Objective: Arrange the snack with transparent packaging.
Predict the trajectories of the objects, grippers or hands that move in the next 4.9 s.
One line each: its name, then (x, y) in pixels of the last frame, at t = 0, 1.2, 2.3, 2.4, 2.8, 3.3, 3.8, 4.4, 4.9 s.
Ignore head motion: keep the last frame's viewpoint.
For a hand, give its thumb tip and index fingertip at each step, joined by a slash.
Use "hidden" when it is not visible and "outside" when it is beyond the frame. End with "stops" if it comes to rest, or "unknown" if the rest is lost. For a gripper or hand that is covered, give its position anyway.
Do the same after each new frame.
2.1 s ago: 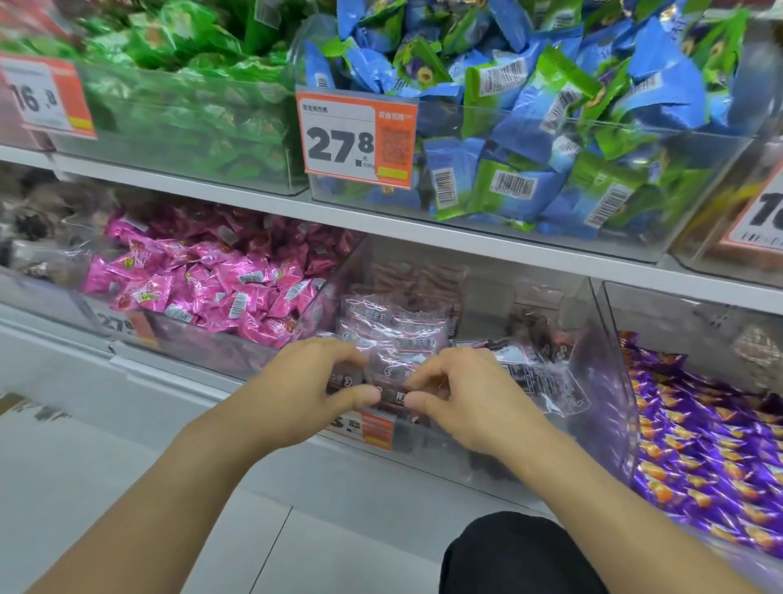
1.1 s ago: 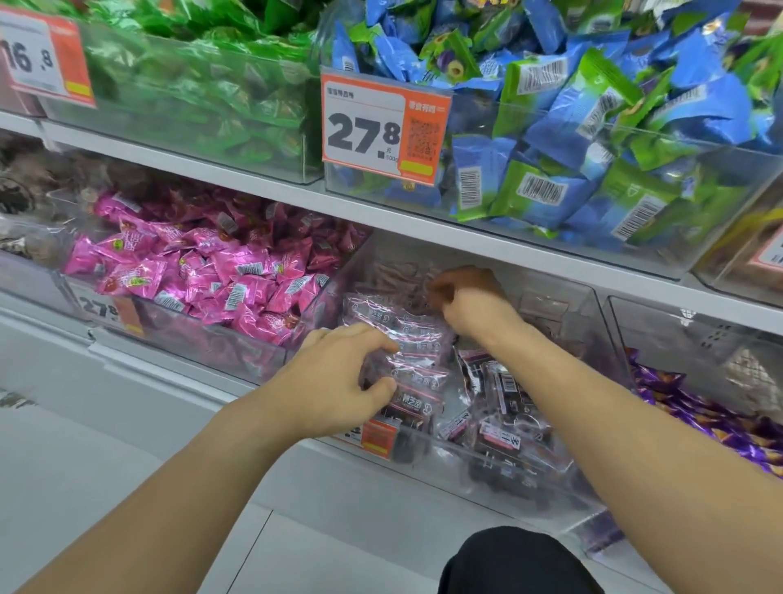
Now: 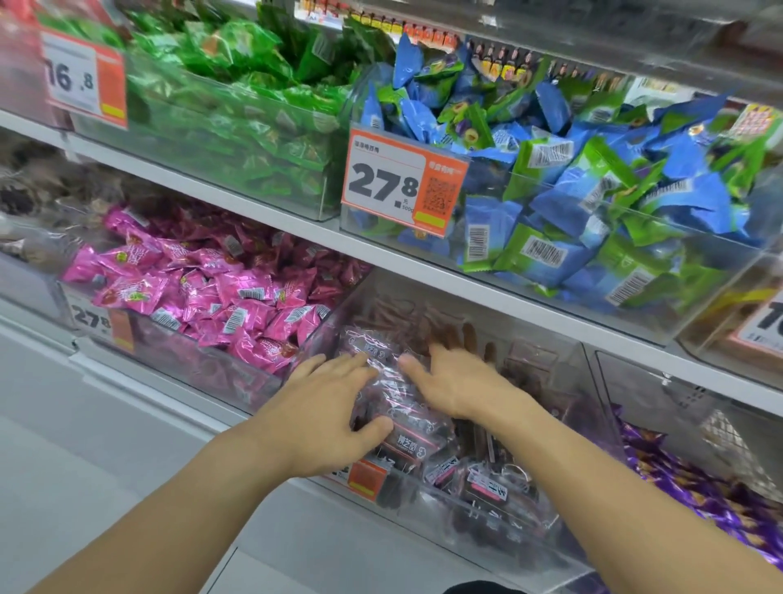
clear packet of dark dried fruit: (502, 441) (502, 441) (502, 441) (502, 441) (502, 441) (502, 451) (490, 406) (537, 441) (541, 368)
left hand: (394, 418)/(385, 360) (396, 412)/(382, 365) (398, 411)/(386, 359) (398, 411)/(387, 359) (419, 419)/(428, 369) (483, 443)/(470, 384) (461, 409)/(478, 383) (503, 438)/(478, 412) (461, 452)/(443, 388)
right hand: (402, 354)/(429, 335) (374, 330)/(376, 303) (412, 334)/(417, 309) (424, 325)/(427, 304) (469, 371)/(469, 345) (527, 494)/(497, 407) (504, 433)/(504, 379) (530, 460)/(513, 419) (530, 371)/(524, 349)

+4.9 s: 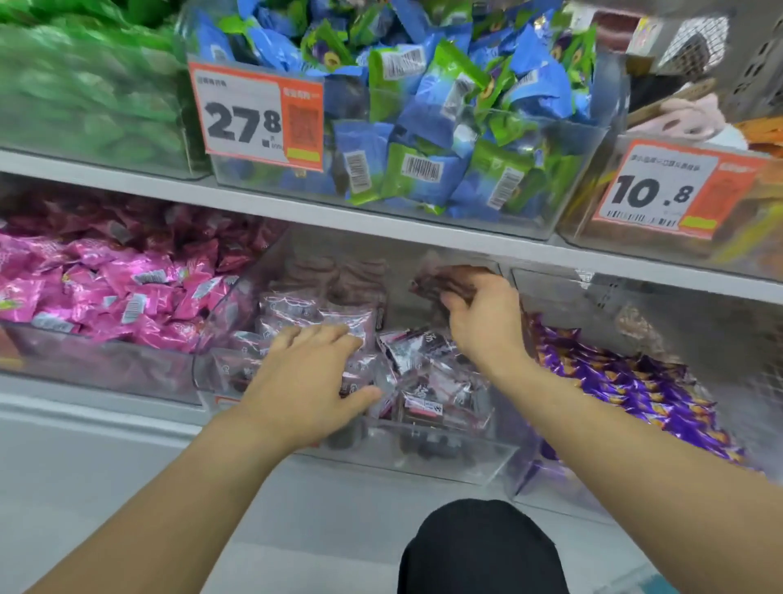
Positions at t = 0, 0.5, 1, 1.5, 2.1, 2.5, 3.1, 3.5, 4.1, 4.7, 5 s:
clear packet of dark dried fruit: (447, 284) (417, 295) (396, 300) (392, 307) (392, 307) (434, 305) (441, 309) (373, 319) (331, 335) (337, 333) (331, 319)
clear packet of dark dried fruit: (456, 297) (456, 297) (456, 297) (456, 297) (448, 304) (455, 294) (468, 295) (397, 306) (345, 346) (350, 345) (351, 331)
clear packet of dark dried fruit: hidden hidden hidden hidden hidden hidden hidden hidden hidden (415, 283) (454, 306)
left hand: (389, 380)/(368, 328) (381, 376)/(364, 326) (384, 375)/(369, 325) (386, 376)/(371, 329) (387, 376)/(372, 331) (382, 378)/(372, 335) (423, 355)/(393, 278) (419, 330)/(408, 327) (344, 318)/(324, 328) (352, 313)/(318, 313) (341, 293)/(323, 331)
right hand: (449, 295)/(440, 275) (434, 279)/(446, 267) (412, 292)/(423, 262) (454, 324)/(457, 267) (434, 329)/(448, 311) (446, 308)/(439, 293) (470, 312)/(463, 286) (456, 298)/(440, 307) (422, 338)/(446, 328) (405, 300)/(421, 283) (480, 285)/(474, 286)

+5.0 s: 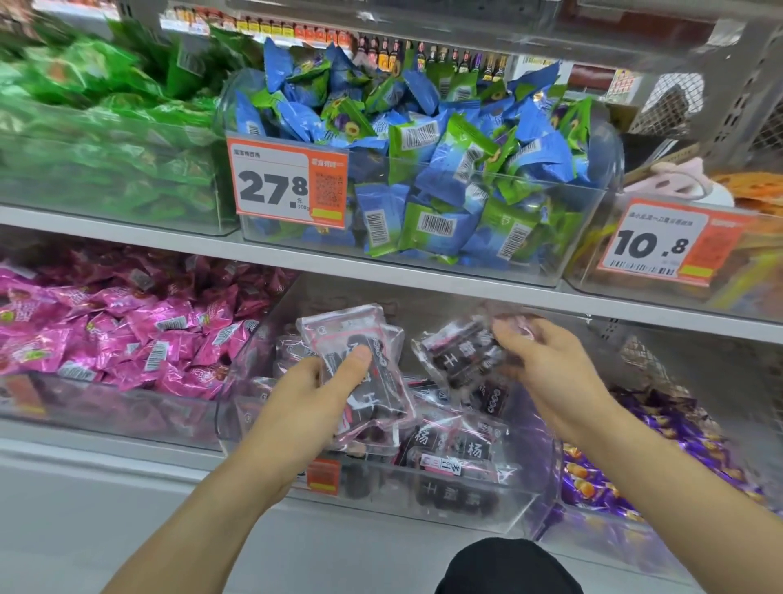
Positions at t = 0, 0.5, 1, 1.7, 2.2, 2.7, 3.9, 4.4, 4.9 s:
clear packet of dark dried fruit: (360, 374) (389, 396) (412, 418) (468, 405) (446, 326) (423, 346) (419, 352) (424, 349) (424, 348)
clear packet of dark dried fruit: (371, 377) (391, 397) (410, 416) (463, 402) (450, 323) (431, 345) (420, 354) (426, 351) (426, 350)
clear packet of dark dried fruit: (467, 349) (494, 397) (436, 419) (467, 409) (451, 327) (432, 349) (419, 358) (425, 356) (425, 355)
left hand: (363, 343)/(344, 379) (405, 381)/(375, 374) (461, 428)/(419, 363) (458, 373)/(446, 374) (396, 422)/(384, 368) (393, 420)/(382, 371) (396, 424)/(388, 373) (389, 432)/(387, 372) (390, 432)/(387, 371)
right hand: (492, 329)/(485, 328) (513, 364)/(499, 348) (436, 372)/(441, 354) (448, 430)/(437, 378) (425, 338)/(449, 311) (421, 363)/(453, 338) (418, 357)/(437, 328) (417, 355)/(450, 337) (420, 354)/(476, 302)

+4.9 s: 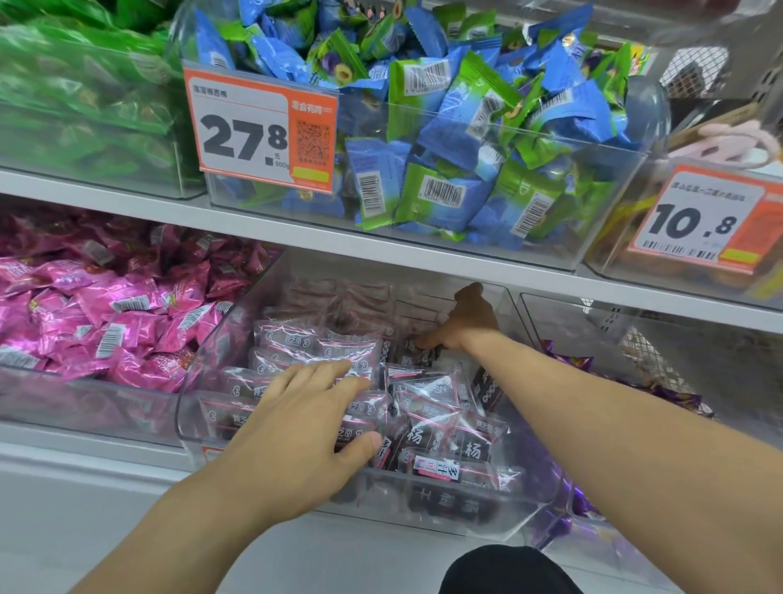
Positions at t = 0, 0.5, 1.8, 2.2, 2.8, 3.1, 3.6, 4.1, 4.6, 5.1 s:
right hand: (414, 344)/(476, 288) (417, 335)/(435, 317) (412, 363)/(421, 302) (414, 364)/(422, 298) (424, 363)/(415, 298) (428, 339)/(435, 291) (417, 349)/(410, 289) (400, 307)/(402, 278) (378, 316)/(380, 306) (380, 300)/(382, 305)

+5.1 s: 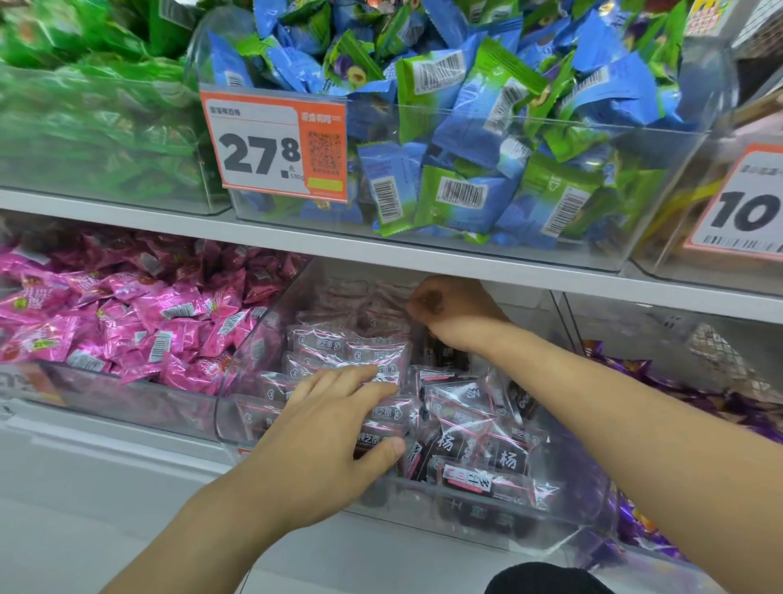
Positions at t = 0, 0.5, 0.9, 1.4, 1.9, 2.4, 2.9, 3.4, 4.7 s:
clear packet of dark dried fruit: (456, 391) (456, 391) (456, 391) (456, 391) (450, 386) (458, 346) (444, 353) (444, 355) (441, 337)
clear packet of dark dried fruit: (522, 400) (522, 400) (522, 400) (522, 400) (522, 400) (522, 400) (522, 400) (522, 400) (491, 355)
left hand: (403, 439)/(402, 375) (408, 422)/(399, 364) (351, 346)/(328, 319) (368, 342)/(345, 311) (420, 381)/(406, 352) (419, 386)/(417, 365) stops
right hand: (411, 301)/(413, 307) (412, 298)/(416, 307) (406, 291)/(396, 293) (398, 294)/(391, 293) (457, 399)/(458, 367) (468, 337)/(475, 293) (459, 343)/(455, 320) (437, 349)/(490, 293) (507, 370)/(476, 307)

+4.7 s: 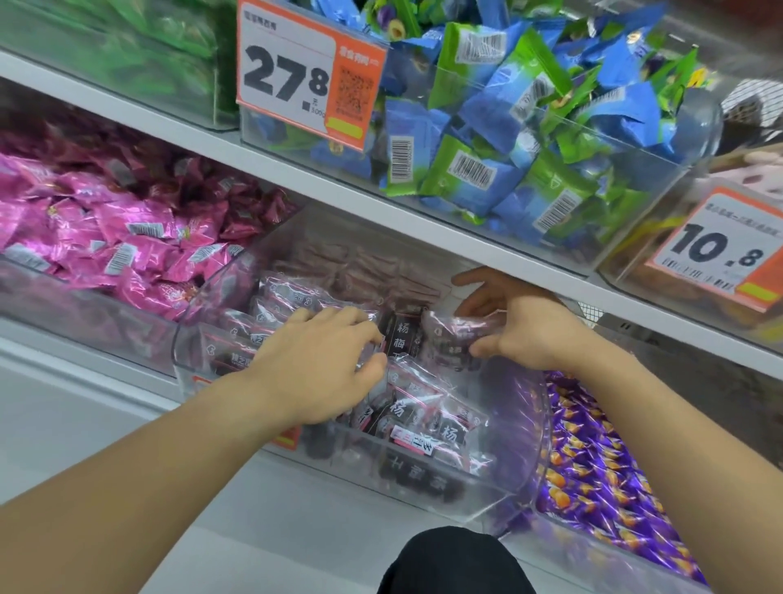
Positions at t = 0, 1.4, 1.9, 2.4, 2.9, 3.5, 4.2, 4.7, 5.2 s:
clear packet of dark dried fruit: (458, 334) (462, 315) (466, 312) (457, 326) (418, 339) (416, 332) (412, 323) (418, 339) (418, 339)
left hand: (384, 350)/(381, 338) (431, 414)/(450, 349) (433, 422)/(438, 361) (425, 417)/(421, 361) (425, 392)/(420, 345) (427, 397)/(422, 345) (425, 392)/(416, 339) (422, 391)/(409, 341) (406, 413)/(405, 368)
right hand: (467, 354)/(451, 290) (480, 294)/(474, 301) (486, 293)/(482, 304) (463, 312)/(466, 304) (423, 336)/(431, 306) (409, 331)/(426, 302) (395, 341)/(409, 290) (422, 303)/(438, 273) (445, 452)/(417, 394)

